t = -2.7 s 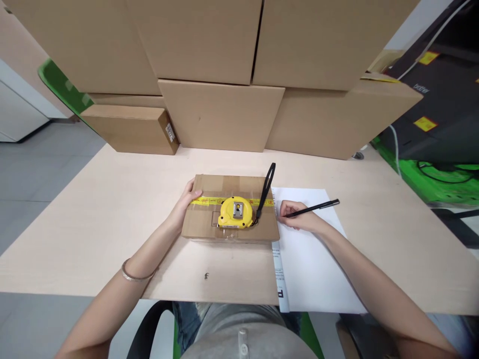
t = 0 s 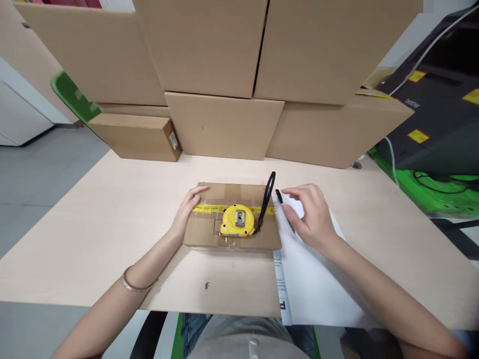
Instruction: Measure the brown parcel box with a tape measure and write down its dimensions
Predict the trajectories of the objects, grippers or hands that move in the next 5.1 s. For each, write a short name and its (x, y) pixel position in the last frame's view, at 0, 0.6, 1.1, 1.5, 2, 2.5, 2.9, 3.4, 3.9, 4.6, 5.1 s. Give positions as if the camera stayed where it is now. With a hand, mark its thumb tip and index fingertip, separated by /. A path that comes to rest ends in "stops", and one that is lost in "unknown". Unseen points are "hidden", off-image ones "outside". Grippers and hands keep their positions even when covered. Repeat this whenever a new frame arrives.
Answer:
yellow tape measure: (238, 220) (230, 201) (214, 201) (296, 204) (303, 206) (209, 205) (275, 220) (274, 212) (274, 236) (263, 170) (261, 169)
left hand: (200, 194)/(207, 189) (187, 189)/(207, 190) (196, 195)/(207, 193) (201, 200)/(210, 193) (200, 199)/(209, 192) (190, 191)/(208, 191) (218, 228)/(224, 202) (252, 269)/(255, 246) (252, 271)/(253, 246) (258, 289)/(272, 251) (258, 290)/(271, 251)
right hand: (280, 203)/(279, 195) (218, 218)/(218, 192) (206, 215)/(207, 199) (286, 217)/(286, 205) (295, 218)/(295, 208) (206, 215)/(200, 208) (273, 232)/(258, 221) (282, 216)/(263, 217) (279, 239)/(261, 239) (268, 178)/(254, 175) (266, 177)/(255, 171)

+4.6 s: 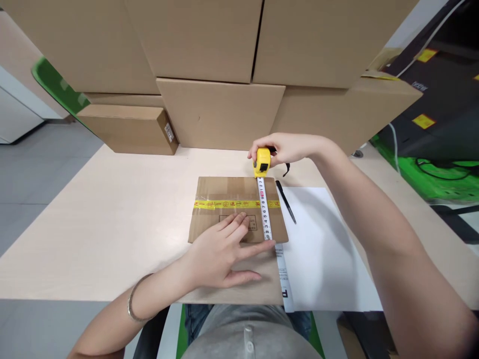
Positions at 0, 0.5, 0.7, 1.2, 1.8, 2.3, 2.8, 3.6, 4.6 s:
brown parcel box with yellow tape: (237, 210) (237, 210) (237, 210) (237, 210) (236, 211) (239, 212) (243, 225) (245, 226) (247, 223)
yellow tape measure: (263, 161) (261, 159) (261, 161) (272, 228) (296, 196) (337, 205) (217, 197) (209, 207) (339, 213)
left hand: (260, 279)/(274, 242) (260, 280)/(273, 242) (261, 279)/(273, 241) (256, 267)/(265, 240) (199, 180)/(212, 185) (193, 207)/(192, 187) (198, 253)/(185, 188) (201, 257)/(179, 190) (200, 255)/(198, 209)
right hand: (269, 169)/(254, 165) (267, 168)/(255, 162) (269, 167)/(255, 163) (286, 228)/(265, 226) (291, 196)/(292, 199) (338, 206)/(321, 203) (215, 208)/(194, 190) (204, 217)/(183, 200) (338, 228)/(321, 205)

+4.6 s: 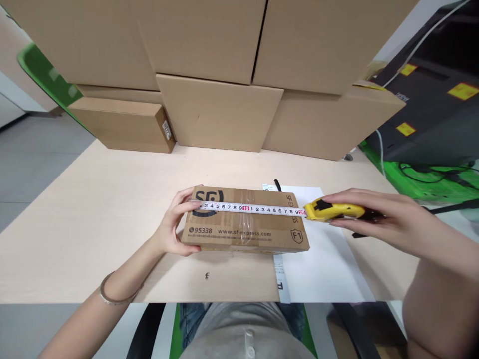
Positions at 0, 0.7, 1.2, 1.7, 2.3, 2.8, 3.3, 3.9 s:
brown parcel box with yellow tape: (245, 220) (247, 221) (240, 233) (237, 219) (236, 219) (238, 225) stops
yellow tape measure: (335, 210) (229, 199) (227, 191) (232, 218) (236, 216) stops
black pen: (281, 189) (281, 189) (281, 189) (281, 189) (286, 199) (315, 210) (317, 212) (313, 214)
left hand: (199, 253)/(199, 205) (201, 254)/(180, 189) (197, 203)/(201, 186) (201, 190)/(205, 195) (202, 190)/(205, 192) (202, 189)/(206, 192) (187, 184)/(202, 189) (192, 186)/(201, 192)
right hand: (333, 224)/(318, 202) (230, 208)/(205, 193) (224, 204)/(204, 172) (226, 221)/(222, 206) (283, 199)/(294, 207) (279, 214)/(290, 217) (279, 220)/(291, 223) (277, 221)/(288, 223)

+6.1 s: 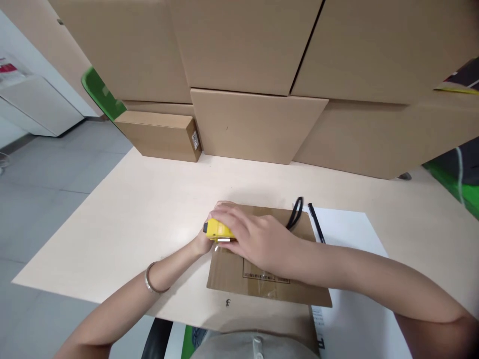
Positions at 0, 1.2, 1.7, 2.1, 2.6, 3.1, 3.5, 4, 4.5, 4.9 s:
brown parcel box with yellow tape: (266, 253) (263, 249) (265, 251) (264, 250) (264, 250) (264, 250) (264, 250) (264, 250) (263, 249) (279, 226)
yellow tape measure: (220, 230) (336, 239) (235, 239) (321, 309) (308, 241) (294, 191) (293, 189) (314, 280) (331, 229) (404, 218)
left hand: (222, 211)/(232, 212) (221, 228)/(234, 214) (211, 229)/(236, 213) (288, 346)/(292, 274) (287, 330)/(310, 299) (290, 337)/(316, 300) (287, 337)/(315, 301) (292, 352)/(310, 301) (219, 214)/(239, 220) (234, 254)/(226, 195)
right hand: (219, 241)/(208, 217) (325, 252)/(317, 234) (246, 243)/(228, 237) (332, 306)/(313, 309) (317, 244)/(300, 247) (300, 194)/(283, 192) (300, 193)/(283, 190) (329, 284)/(306, 280) (331, 220)/(329, 229) (424, 208)/(388, 208)

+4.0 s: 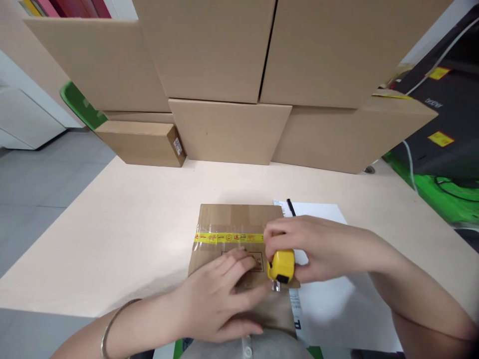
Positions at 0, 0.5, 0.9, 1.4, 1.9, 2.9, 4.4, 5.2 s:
brown parcel box with yellow tape: (243, 245) (242, 246) (250, 220) (251, 234) (252, 232) (252, 230) (238, 244) (238, 242)
yellow tape measure: (281, 266) (298, 221) (344, 204) (213, 206) (272, 211) (332, 216) (238, 239) (239, 237)
black pen: (293, 211) (293, 211) (293, 211) (293, 211) (293, 211) (293, 211) (293, 211) (300, 219)
left hand: (261, 333)/(275, 284) (199, 215)/(220, 220) (211, 251)/(201, 196) (204, 262)/(180, 203) (205, 261)/(205, 215) (204, 261)/(204, 215) (203, 215)/(207, 211) (204, 214)/(209, 204)
right hand: (295, 269)/(274, 267) (297, 212)/(299, 222) (352, 193)/(334, 197) (201, 219)/(212, 206) (266, 222)/(265, 210) (322, 226)/(320, 214) (244, 223)/(247, 215) (295, 213)/(299, 229)

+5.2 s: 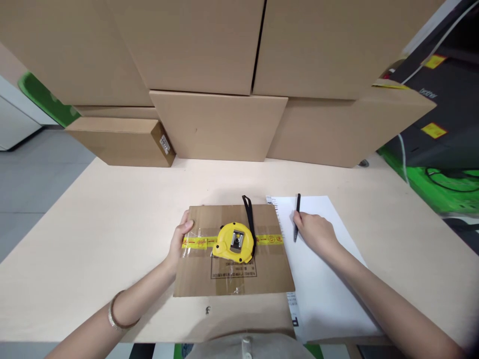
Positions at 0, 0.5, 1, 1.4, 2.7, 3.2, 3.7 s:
black pen: (297, 217) (320, 220) (326, 214) (318, 222) (315, 215) (294, 214) (287, 220)
left hand: (195, 221)/(202, 207) (195, 220)/(203, 208) (195, 219)/(202, 211) (194, 219)/(202, 212) (195, 219)/(202, 211) (194, 218)/(196, 202) (181, 217)/(202, 217)
right hand: (292, 211)/(297, 227) (290, 218)/(304, 223) (283, 215)/(296, 218) (278, 226)/(292, 230) (280, 225)/(294, 230) (293, 220)/(306, 235) (227, 263)/(233, 229)

